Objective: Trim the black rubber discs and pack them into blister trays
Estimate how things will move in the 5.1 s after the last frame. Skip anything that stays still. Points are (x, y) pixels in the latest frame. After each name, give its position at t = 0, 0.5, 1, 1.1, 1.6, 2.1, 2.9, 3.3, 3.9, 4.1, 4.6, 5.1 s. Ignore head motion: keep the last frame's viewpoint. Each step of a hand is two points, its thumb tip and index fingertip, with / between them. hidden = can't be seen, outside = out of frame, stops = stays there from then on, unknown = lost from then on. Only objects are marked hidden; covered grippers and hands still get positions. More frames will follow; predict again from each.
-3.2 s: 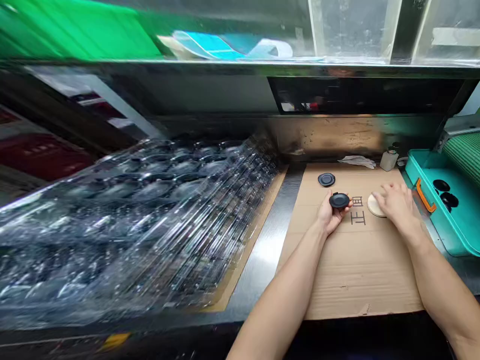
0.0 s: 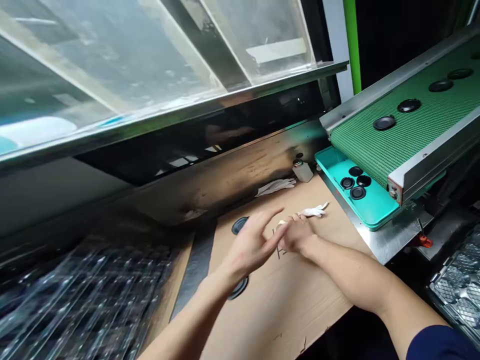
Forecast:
black rubber disc: (358, 192) (323, 204) (276, 221) (252, 241) (266, 239) (262, 237) (263, 241) (259, 239) (273, 244) (278, 246) (278, 250) (257, 246)
cream half-round sponge: (281, 224) (283, 226) (285, 227) (286, 228) (278, 214) (265, 226) (281, 227) (300, 227) hidden hidden hidden (297, 228)
left hand: (289, 227)/(287, 212) (376, 185)/(368, 184) (273, 217)/(280, 215) (249, 230)/(255, 236) (247, 235)/(260, 228) (255, 234)/(254, 231) (248, 239)/(259, 227) (242, 239)/(258, 226) (251, 234)/(280, 230) (254, 232)/(282, 235) (255, 234)/(281, 235) (241, 243)/(265, 228)

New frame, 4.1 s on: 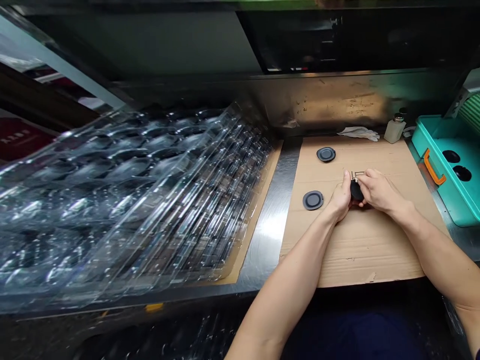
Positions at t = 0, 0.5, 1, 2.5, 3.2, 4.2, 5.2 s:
black rubber disc: (356, 191) (356, 195) (340, 182) (311, 199) (301, 227) (300, 226) (313, 201)
left hand: (348, 169)/(366, 184) (347, 171)/(365, 184) (332, 172)/(353, 170) (316, 179)/(307, 192) (303, 207)/(309, 214) (297, 200)/(307, 210) (323, 213)/(323, 188)
right hand: (358, 183)/(357, 188) (357, 184)/(356, 189) (373, 173)/(377, 171) (366, 188)/(370, 180) stops

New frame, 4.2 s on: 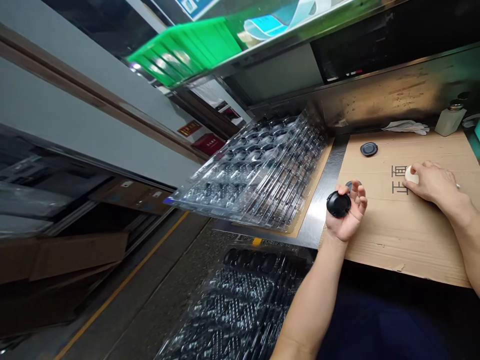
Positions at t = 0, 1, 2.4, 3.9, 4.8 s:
black rubber disc: (338, 204) (352, 189) (348, 189) stops
black rubber disc: hidden hidden outside (385, 172) (389, 177)
cream half-round sponge: (411, 175) (408, 176) hidden (395, 169) (396, 166)
left hand: (339, 184)/(345, 192) (359, 201)/(362, 179) outside (379, 161)/(389, 159) (382, 165)/(395, 163)

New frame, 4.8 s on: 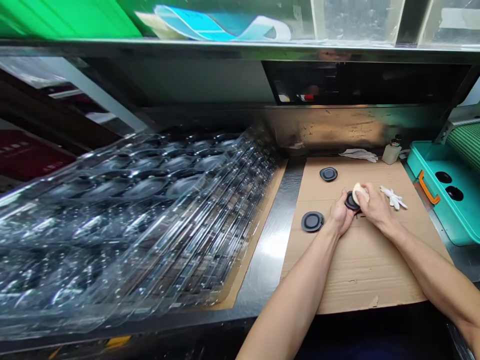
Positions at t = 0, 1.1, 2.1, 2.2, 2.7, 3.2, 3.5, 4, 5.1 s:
cream half-round sponge: (359, 192) (372, 213) stops
small white cloth: (393, 198) (385, 185) (364, 194) (361, 201) (358, 193) (362, 195) (361, 196) (357, 204) (365, 198)
right hand: (356, 195)/(358, 189) (382, 189)/(380, 187) (365, 196)/(363, 195) (361, 199)/(359, 199) (357, 198)/(355, 200) (364, 196)/(362, 197) (359, 200)/(358, 201) (354, 200)/(354, 203) (360, 196)/(356, 195)

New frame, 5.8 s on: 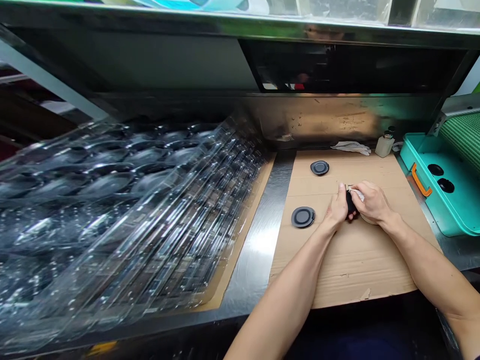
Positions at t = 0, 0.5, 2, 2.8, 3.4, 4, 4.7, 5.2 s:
black rubber disc: (349, 201) (353, 202) (344, 194) stops
cream half-round sponge: (368, 217) (368, 217) (368, 217) (368, 217) (368, 217) (358, 190) (358, 186) (363, 178)
small white cloth: (356, 192) (362, 194) (348, 200) (353, 187) (350, 187) (393, 189) stops
left hand: (343, 181)/(357, 205) (347, 183)/(357, 208) (338, 182)/(352, 185) (337, 186)/(347, 182) stops
right hand: (353, 192)/(350, 193) (354, 193)/(353, 194) (348, 198)/(346, 199) (357, 185)/(356, 187) (356, 191)/(355, 192) (357, 200)/(361, 194) (358, 193)/(357, 187) (361, 185)/(363, 176)

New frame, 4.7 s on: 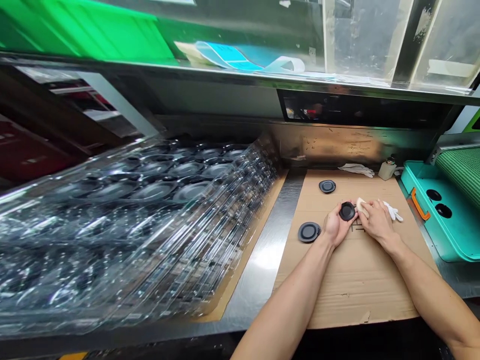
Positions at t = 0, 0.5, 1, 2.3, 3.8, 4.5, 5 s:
cream half-round sponge: (361, 206) (367, 199) (370, 216) hidden (363, 214) (359, 204) (358, 205)
small white cloth: (393, 212) (393, 212) (384, 204) (366, 211) (403, 214) stops
left hand: (340, 203)/(348, 200) (341, 202)/(350, 200) (332, 198)/(350, 204) (348, 200)/(359, 221) (334, 204)/(346, 203) (329, 199)/(341, 199) (335, 201)/(345, 199)
right hand: (361, 212)/(360, 207) (364, 205)/(367, 197) (380, 204)/(380, 200) (359, 211)/(359, 213) (368, 210)/(368, 202) (356, 215)/(358, 206) (357, 213)/(354, 209)

